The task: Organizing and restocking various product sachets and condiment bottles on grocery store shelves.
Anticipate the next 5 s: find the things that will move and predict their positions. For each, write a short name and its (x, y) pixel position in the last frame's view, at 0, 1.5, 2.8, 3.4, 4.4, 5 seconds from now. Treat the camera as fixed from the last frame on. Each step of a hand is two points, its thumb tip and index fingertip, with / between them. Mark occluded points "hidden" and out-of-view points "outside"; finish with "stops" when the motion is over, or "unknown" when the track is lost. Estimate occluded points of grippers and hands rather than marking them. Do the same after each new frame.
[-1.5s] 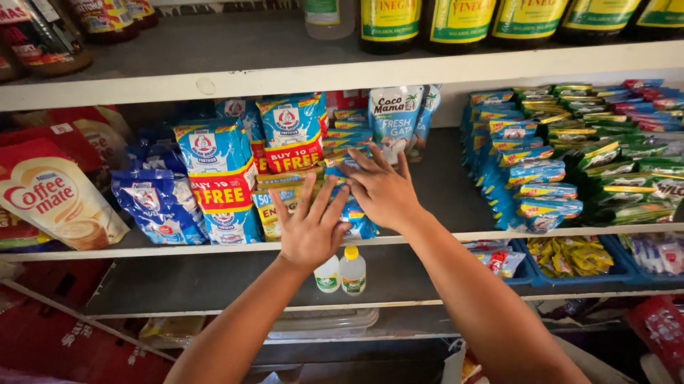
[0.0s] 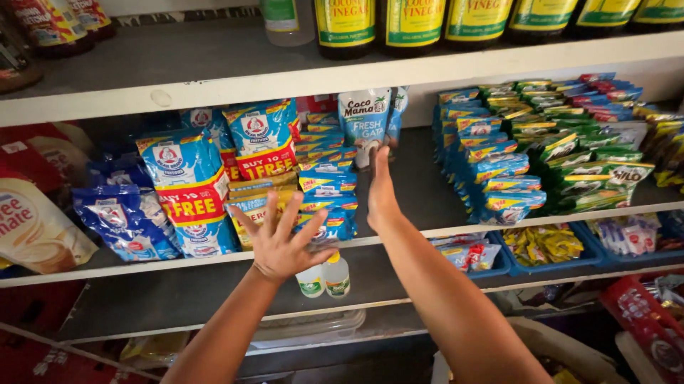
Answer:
long strip of blue Bear Brand milk sachets: (498, 179) (498, 179) (514, 177) (499, 212) (525, 373) outside
left hand: (340, 247)/(325, 209) (444, 315)/(433, 287) (520, 212)/(511, 173) (474, 231)/(479, 191) outside/(487, 367) outside
right hand: (383, 151)/(361, 139) (546, 315)/(533, 305) (636, 377)/(619, 373) (570, 310)/(546, 299) (591, 326)/(509, 309) outside

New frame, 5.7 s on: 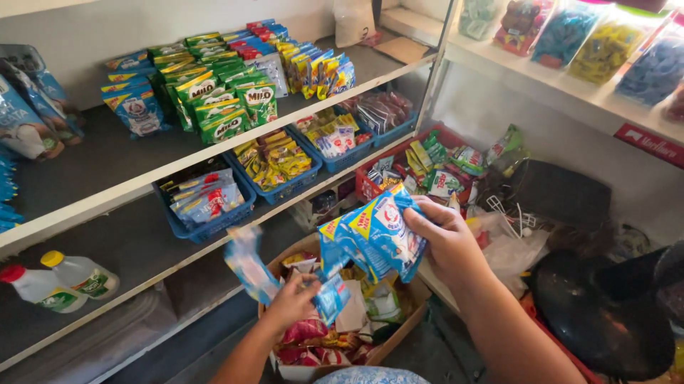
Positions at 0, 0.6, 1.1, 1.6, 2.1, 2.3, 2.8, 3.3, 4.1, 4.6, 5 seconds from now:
long strip of blue Bear Brand milk sachets: (369, 243) (346, 221) (372, 206) (358, 239) (354, 234) (348, 230) (349, 206) (363, 215) (356, 244) (357, 245) (374, 219)
left hand: (318, 282)/(317, 278) (338, 235)/(336, 219) (377, 256)/(370, 236) (329, 215)/(334, 203) (324, 218)/(333, 171) (334, 267)/(304, 182) (349, 223)/(301, 163) (318, 248)/(319, 240) (325, 253)/(314, 208) (347, 246)/(310, 183) (297, 269)/(297, 265)
right hand: (408, 211)/(396, 206) (367, 192)/(361, 191) (386, 177)/(375, 159) (379, 215)/(368, 193) (374, 210)/(364, 164) (368, 203)/(366, 163) (349, 189)/(334, 172) (383, 184)/(359, 176) (383, 235)/(341, 204) (392, 231)/(356, 213) (414, 200)/(386, 204)

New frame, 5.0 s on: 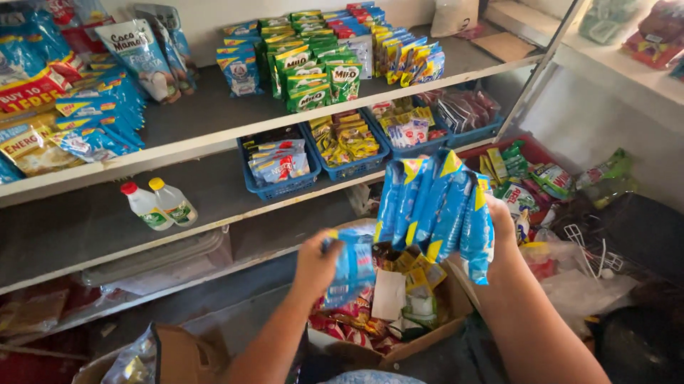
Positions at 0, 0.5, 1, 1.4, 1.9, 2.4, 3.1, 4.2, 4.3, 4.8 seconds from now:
long strip of blue Bear Brand milk sachets: (433, 211) (400, 239) (408, 208) (402, 202) (420, 203) (395, 228) (414, 231) (372, 231) (353, 218) (197, 108)
left hand: (344, 243)/(345, 239) (356, 219)/(373, 194) (367, 174)/(388, 159) (356, 170)/(371, 161) (346, 262)/(342, 245) (338, 213)/(348, 202) (372, 240)/(361, 204) (295, 218)/(321, 210) (287, 215)/(295, 199) (157, 102)/(129, 80)
right hand: (483, 198)/(450, 197) (448, 230)/(398, 199) (413, 210)/(404, 209) (403, 215)/(392, 210) (456, 194)/(427, 179) (443, 220)/(429, 231) (439, 229)/(404, 220) (399, 223)/(372, 217) (375, 211)/(349, 207) (239, 109)/(215, 109)

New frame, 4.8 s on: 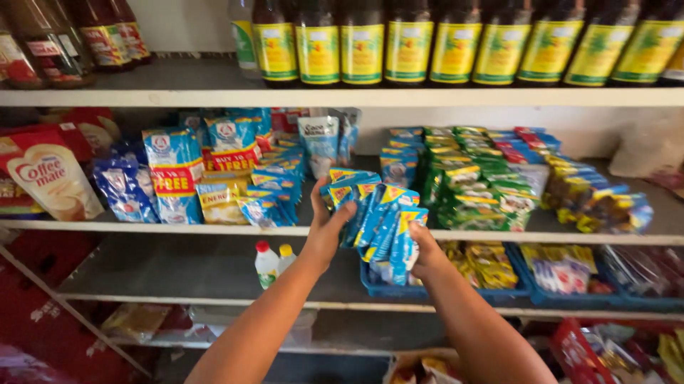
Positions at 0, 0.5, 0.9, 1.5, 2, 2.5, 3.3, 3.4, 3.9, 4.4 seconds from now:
long strip of blue Bear Brand milk sachets: (376, 217) (344, 188) (341, 190) (329, 181) (328, 175) (329, 179) (335, 172) stops
Coco Mama coconut milk pouches: (325, 141) (325, 141) (325, 141) (325, 141) (325, 141) (325, 141) (339, 132) (338, 131) (333, 130) (331, 134)
left hand: (352, 209)/(331, 181) (322, 164)/(319, 147) (314, 154)/(321, 150) (340, 216)/(348, 188) (335, 215)/(355, 191) (326, 215)/(354, 192) (335, 213)/(357, 193) (334, 212)/(358, 191) stops
right hand: (414, 227)/(385, 216) (341, 204)/(354, 160) (334, 202)/(350, 162) (344, 198)/(339, 163) (349, 147)/(332, 147) (366, 151)/(370, 149) (359, 133)/(349, 129) (358, 136)/(352, 131) (355, 131)/(349, 125) (373, 136)/(362, 146)

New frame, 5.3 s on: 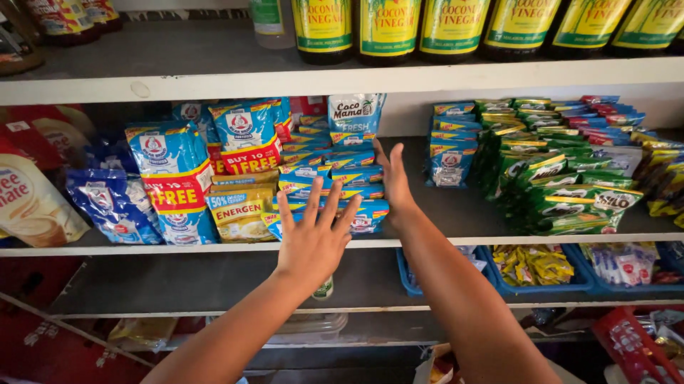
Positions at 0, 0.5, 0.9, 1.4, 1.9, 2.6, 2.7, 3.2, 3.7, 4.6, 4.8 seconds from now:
short stack of blue Bear Brand milk sachets: (452, 146) (452, 146) (452, 146) (452, 146) (458, 147) (458, 150) (456, 149) (454, 148) (425, 158) (419, 140) (417, 146)
left hand: (348, 236)/(358, 197) (341, 247)/(349, 200) (443, 271)/(452, 237) (457, 157)/(442, 133) (470, 126)/(452, 101) (464, 123)/(437, 107) (460, 122)/(437, 107) (448, 120)/(445, 106) (417, 118)/(413, 109) (436, 183)/(442, 165) (425, 210)/(439, 183)
right hand: (404, 144)/(371, 139) (404, 146)/(380, 139) (495, 206)/(465, 194) (459, 199)/(455, 190) (453, 200)/(457, 183) (444, 208)/(457, 178) (442, 211)/(454, 179) (433, 210)/(439, 173) (427, 209)/(417, 166) (476, 129)/(437, 133) (475, 114)/(437, 116)

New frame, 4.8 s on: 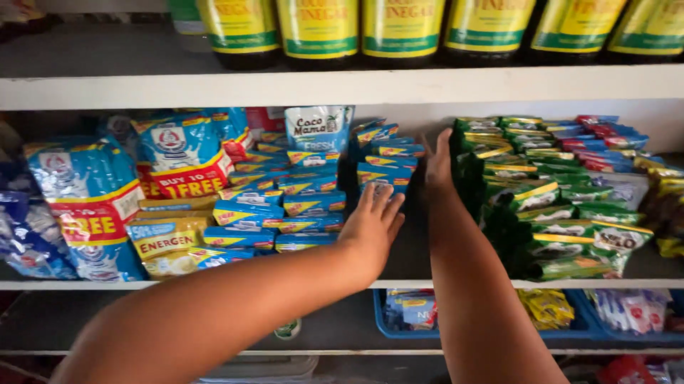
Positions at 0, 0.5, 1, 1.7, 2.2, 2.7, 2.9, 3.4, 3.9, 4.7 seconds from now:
short stack of blue Bear Brand milk sachets: (385, 165) (378, 164) (374, 163) (362, 167) stops
left hand: (383, 243)/(402, 211) (338, 240)/(371, 211) (365, 240)/(379, 210) outside outside (552, 306)/(540, 284) (560, 266)/(523, 207) (555, 250)/(509, 178) outside (575, 256)/(530, 198)
right hand: (450, 130)/(411, 132) (418, 125)/(386, 124) (428, 134)/(395, 135) outside outside (623, 374)/(638, 352) (608, 303)/(620, 272) (582, 251)/(594, 229) outside (605, 250)/(634, 213)

